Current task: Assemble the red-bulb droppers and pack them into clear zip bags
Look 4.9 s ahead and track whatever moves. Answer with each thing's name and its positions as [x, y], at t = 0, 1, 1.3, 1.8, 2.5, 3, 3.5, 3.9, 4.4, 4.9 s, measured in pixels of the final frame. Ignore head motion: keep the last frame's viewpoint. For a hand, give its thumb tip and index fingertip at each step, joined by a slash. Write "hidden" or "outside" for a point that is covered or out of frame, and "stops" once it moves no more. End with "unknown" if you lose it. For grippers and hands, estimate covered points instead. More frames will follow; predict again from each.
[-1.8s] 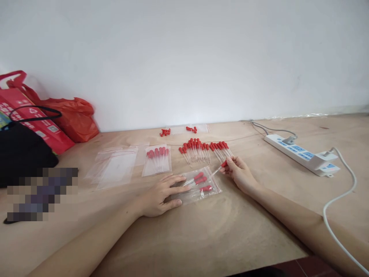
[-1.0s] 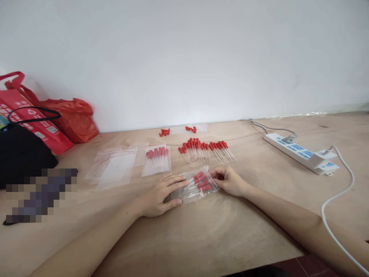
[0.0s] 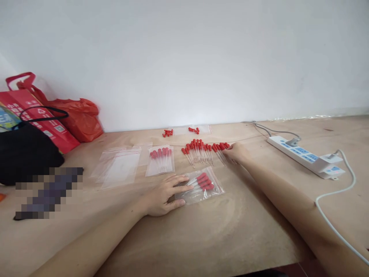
clear zip bag: [199, 185] [199, 185] [199, 185] [198, 186] [197, 186] [192, 192] [160, 160] stops
clear zip bag: hidden hidden hidden hidden hidden hidden hidden hidden [122, 163] [182, 180]
red-bulb dropper: [232, 153] [224, 166] [219, 169] [202, 181] hidden hidden hidden hidden hidden hidden
left hand: [184, 202]/[194, 189] [184, 202]/[194, 189] [184, 202]/[193, 186] [184, 202]/[194, 184] [184, 193]/[191, 179] [206, 185]/[203, 169] [164, 147]/[157, 144] [147, 150]/[142, 144] [126, 167]/[127, 167] [170, 187]/[182, 177]
right hand: [224, 151]/[228, 156] [222, 165]/[228, 159] [221, 165]/[224, 163] [210, 180]/[212, 180] [209, 180]/[214, 181] [206, 174]/[208, 167] [209, 170]/[211, 165] [209, 171]/[211, 165] [210, 172]/[210, 166] [231, 154]/[232, 152]

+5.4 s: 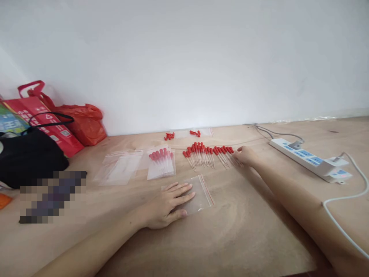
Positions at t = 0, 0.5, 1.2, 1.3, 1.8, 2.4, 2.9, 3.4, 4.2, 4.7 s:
clear zip bag: [189, 196] [196, 195] [194, 193] [193, 192] [192, 196] [200, 196] [202, 195] stops
red-bulb dropper: [236, 157] [229, 162] [213, 176] [211, 177] [207, 183] [204, 192] stops
red-bulb dropper: hidden hidden hidden hidden hidden hidden [232, 157] [234, 153] [211, 181] [206, 187]
left hand: [187, 215]/[197, 196] [182, 204]/[191, 197] [187, 212]/[183, 210] [184, 207]/[184, 208] [176, 192]/[187, 192] [187, 209]/[198, 188] [183, 207]/[193, 199] [181, 202]/[192, 197] [184, 203]/[191, 188] [184, 202]/[192, 188]
right hand: [232, 154]/[237, 151] [227, 156]/[235, 143] [217, 170]/[219, 168] [216, 171]/[218, 170] [212, 180]/[213, 178] [211, 191]/[212, 188] [229, 153]/[232, 152] [230, 151]/[233, 144] [215, 181]/[217, 177] [214, 185]/[214, 183]

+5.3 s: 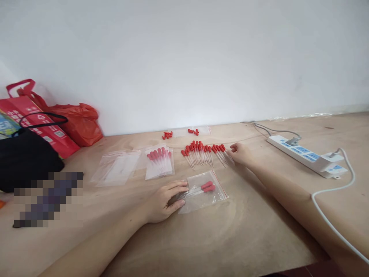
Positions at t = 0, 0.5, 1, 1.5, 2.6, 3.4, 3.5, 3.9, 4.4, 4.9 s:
red-bulb dropper: [227, 155] [233, 149] [223, 166] [208, 182] [199, 183] [199, 183] [199, 183] hidden hidden hidden
red-bulb dropper: hidden hidden hidden [226, 154] [229, 154] [228, 165] [226, 167] [211, 181] [204, 186] hidden
right hand: [228, 152]/[230, 150] [230, 149]/[232, 138] [221, 163]/[228, 158] [214, 180]/[216, 177] [230, 154]/[230, 148] [226, 161]/[234, 159] [225, 164]/[231, 162] [217, 183]/[214, 178] [215, 183]/[212, 183] [223, 153]/[226, 150]

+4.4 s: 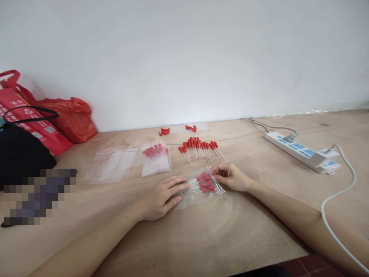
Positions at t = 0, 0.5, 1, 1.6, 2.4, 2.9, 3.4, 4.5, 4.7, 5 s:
clear zip bag: [198, 188] [199, 187] [199, 187] [199, 187] [197, 186] [196, 186] [196, 186] [188, 194] [185, 191] [144, 165]
red-bulb dropper: [220, 151] [220, 151] [222, 148] [222, 164] [217, 183] [207, 186] hidden hidden hidden hidden
right hand: [212, 179]/[208, 180] [219, 150]/[223, 147] [217, 144]/[219, 140] [219, 164]/[224, 153] [219, 189]/[216, 187] [216, 186]/[215, 184] [215, 184]/[211, 187] [201, 179]/[205, 179] [201, 176]/[203, 177] [204, 174]/[205, 173]

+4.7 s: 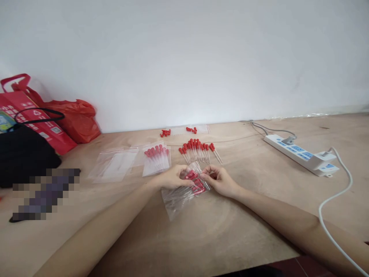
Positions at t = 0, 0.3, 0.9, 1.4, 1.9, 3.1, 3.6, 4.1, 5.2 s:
clear zip bag: [184, 191] [145, 165] [134, 165] stops
clear zip bag: hidden hidden [111, 161] [106, 158] [173, 191] [192, 187] [192, 185] [192, 186] [197, 186]
red-bulb dropper: hidden hidden [216, 152] [216, 152] [216, 152] [222, 164] [207, 175] [201, 186] [200, 189]
left hand: [198, 187]/[194, 181] [153, 155]/[147, 154] [128, 156]/[120, 157] [105, 157]/[97, 157] [171, 177]/[171, 168] [183, 201]/[191, 192] [184, 201]/[191, 183] [184, 200]/[191, 184] [181, 201]/[189, 191]
right hand: [200, 176]/[203, 177] [203, 175]/[204, 174] [205, 175]/[206, 172] [210, 170]/[209, 169] [216, 149]/[219, 149] [222, 157]/[227, 148] [214, 167]/[211, 165] [209, 186]/[213, 181] [214, 160]/[215, 160]

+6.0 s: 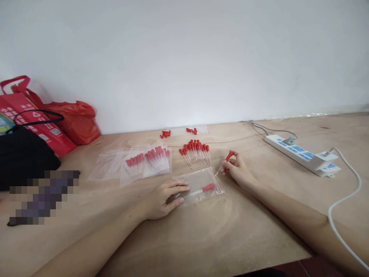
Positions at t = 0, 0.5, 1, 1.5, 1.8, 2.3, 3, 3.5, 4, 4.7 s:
red-bulb dropper: [223, 165] [206, 184] [200, 188] stops
red-bulb dropper: hidden hidden hidden [206, 153] [214, 155] [218, 169] [202, 183] [199, 184] stops
red-bulb dropper: hidden hidden hidden hidden [209, 153] [209, 153] [209, 153] [209, 153] [208, 159] [207, 173]
right hand: [222, 162]/[228, 153] [212, 184]/[214, 178] [211, 176]/[213, 183] [205, 147]/[208, 148] [215, 143]/[217, 146] [226, 157]/[228, 159] [209, 178]/[209, 185] [209, 150]/[212, 148] unknown

